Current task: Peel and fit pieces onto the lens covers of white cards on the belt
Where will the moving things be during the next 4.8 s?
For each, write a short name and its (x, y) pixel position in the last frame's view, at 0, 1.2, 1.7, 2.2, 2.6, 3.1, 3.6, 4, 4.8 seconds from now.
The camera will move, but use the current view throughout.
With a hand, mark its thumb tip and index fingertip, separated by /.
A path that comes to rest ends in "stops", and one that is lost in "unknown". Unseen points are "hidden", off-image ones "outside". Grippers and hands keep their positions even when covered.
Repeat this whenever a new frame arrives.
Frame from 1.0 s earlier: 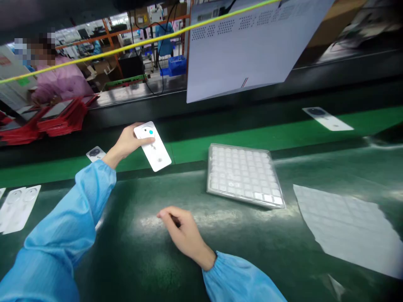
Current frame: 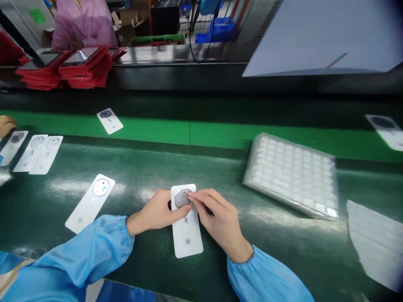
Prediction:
white card with round lens cover: (186, 221) (196, 217) (194, 216) (191, 220) (191, 220) (189, 222) (188, 220) (183, 222) (184, 224)
tiny lens piece: hidden hidden hidden hidden hidden hidden (266, 217) (202, 205) (195, 213)
left hand: (191, 208)/(183, 211) (193, 206)/(182, 203) (194, 206)/(183, 205) (196, 207)/(186, 209) (196, 208)/(186, 211) (193, 207)/(185, 212) (189, 203)/(179, 172) (193, 210)/(197, 212) (192, 217)/(193, 221)
right hand: (195, 199)/(188, 198) outside outside (340, 217)/(333, 205) (341, 219)/(328, 217) (330, 215)/(317, 210) (269, 216)/(263, 216) (205, 205)/(203, 211) (195, 213)/(194, 216)

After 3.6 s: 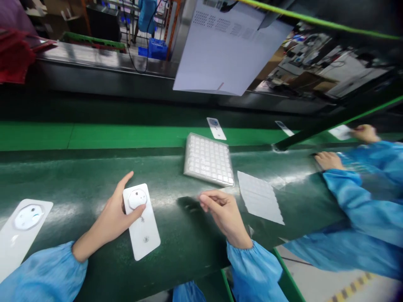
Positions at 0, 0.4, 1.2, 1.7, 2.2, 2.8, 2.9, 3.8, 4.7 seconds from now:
white card with round lens cover: (142, 221) (140, 224) (141, 226) (142, 228) (141, 225) (142, 228) stops
tiny lens piece: (198, 197) (154, 203) (149, 212) (152, 212) (151, 207) (149, 215) (149, 212) (152, 216) (152, 215)
left hand: (143, 204)/(132, 177) (147, 210)/(151, 210) (147, 216)/(148, 220) (151, 218)/(153, 216) (148, 211)/(150, 214) (151, 219)/(153, 216) (151, 217)/(153, 217) (152, 221)/(152, 221) (152, 221)/(154, 217)
right hand: (199, 196)/(197, 197) (155, 202)/(155, 208) (148, 211)/(149, 215) (148, 210)/(152, 216) (153, 208)/(150, 210) (151, 212)/(149, 214) (151, 212)/(148, 213) (150, 214)/(152, 221) (151, 213)/(154, 224)

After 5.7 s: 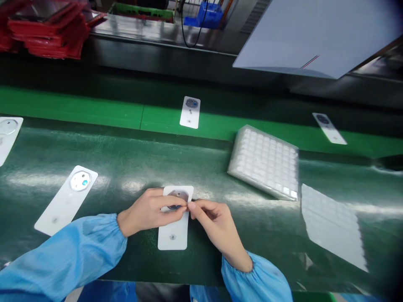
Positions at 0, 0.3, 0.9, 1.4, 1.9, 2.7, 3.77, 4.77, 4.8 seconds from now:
white card with round lens cover: (175, 218) (175, 217) (176, 217) (174, 219) (171, 224) (170, 224) (173, 226) (201, 92) (201, 92)
white card with round lens cover: (190, 112) (190, 112) (190, 112) (190, 112) (190, 112) (190, 112) (190, 112) (101, 94) (99, 91)
left hand: (182, 206)/(184, 208) (187, 209)/(190, 203) (186, 204)/(187, 207) (180, 205)/(181, 173) (179, 207)/(185, 179) (178, 211)/(186, 180) (181, 202)/(177, 204) (116, 90)/(110, 91) (116, 88)/(111, 90)
right hand: (187, 205)/(190, 220) (188, 204)/(187, 212) (189, 206)/(186, 207) (188, 202)/(188, 208) (186, 200)/(186, 207) (185, 202)/(191, 214) (179, 210)/(175, 202) (191, 162)/(183, 163) (191, 163)/(183, 164)

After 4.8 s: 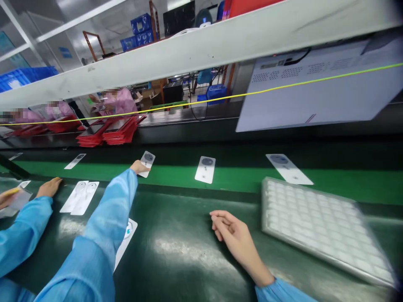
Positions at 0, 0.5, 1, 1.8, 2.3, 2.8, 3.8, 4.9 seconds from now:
white card with round lens cover: (146, 164) (200, 236) (199, 234) (198, 234) (200, 233) (198, 233) (195, 239) (198, 243)
tiny lens piece: hidden hidden hidden hidden hidden (297, 226) (205, 236) (203, 243)
left hand: (155, 159)/(152, 160) (204, 246)/(201, 218) (205, 245)/(204, 225) (201, 243)/(200, 224) (202, 240)/(199, 226) (201, 240)/(201, 225) (199, 241)/(204, 233) (200, 243)/(203, 246)
right hand: (212, 217)/(209, 218) (207, 224)/(204, 214) (213, 222)/(207, 219) outside unknown

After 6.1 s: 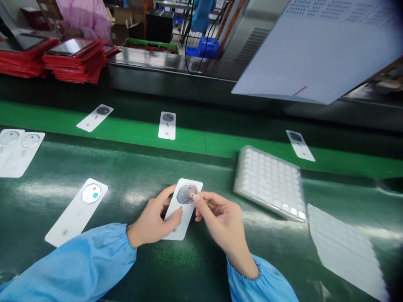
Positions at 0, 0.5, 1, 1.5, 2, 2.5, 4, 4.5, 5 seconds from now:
white card with round lens cover: (182, 209) (183, 211) (182, 218) (172, 217) (197, 117) (190, 117) stops
white card with round lens cover: (167, 125) (167, 125) (167, 125) (167, 125) (167, 125) (131, 108) (199, 217) (197, 216) (202, 219)
left hand: (182, 213)/(184, 187) (183, 215)/(185, 189) (187, 211)/(182, 193) (180, 189)/(174, 194) (181, 120)/(163, 104) (139, 105)/(134, 104) (199, 212)/(187, 214) (200, 212)/(186, 215) (202, 214)/(184, 214)
right hand: (194, 197)/(192, 202) (194, 197)/(194, 203) (193, 201)/(191, 202) (205, 202)/(193, 205) (209, 204)/(199, 208) (207, 206)/(196, 208) (223, 207)/(216, 216) outside outside

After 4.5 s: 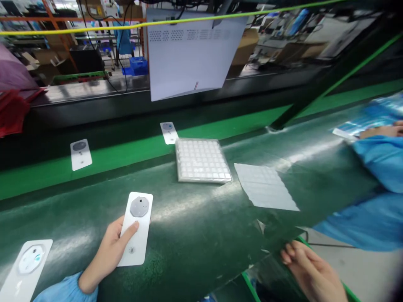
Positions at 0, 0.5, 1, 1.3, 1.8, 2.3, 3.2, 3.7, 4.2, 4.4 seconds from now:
white card with round lens cover: (135, 228) (137, 229) (133, 230) (128, 234) (125, 235) (117, 237) (124, 234) (133, 226) (133, 227) (135, 229)
left hand: (143, 221)/(140, 229) (144, 222)/(139, 229) (143, 222)/(141, 229) (140, 224)/(142, 229) (139, 224)/(142, 230) (134, 221)/(142, 214) (137, 222)/(142, 225) (138, 219)/(136, 218) (140, 220)/(137, 220) (141, 224)/(142, 224)
right hand: (294, 249)/(291, 253) (258, 261)/(257, 264) (309, 237)/(305, 239) (190, 169)/(194, 172) (174, 160)/(177, 167) (134, 220)/(139, 219) (199, 218)/(211, 229) (275, 267)/(275, 268) (270, 270)/(272, 272) (230, 268)/(227, 270)

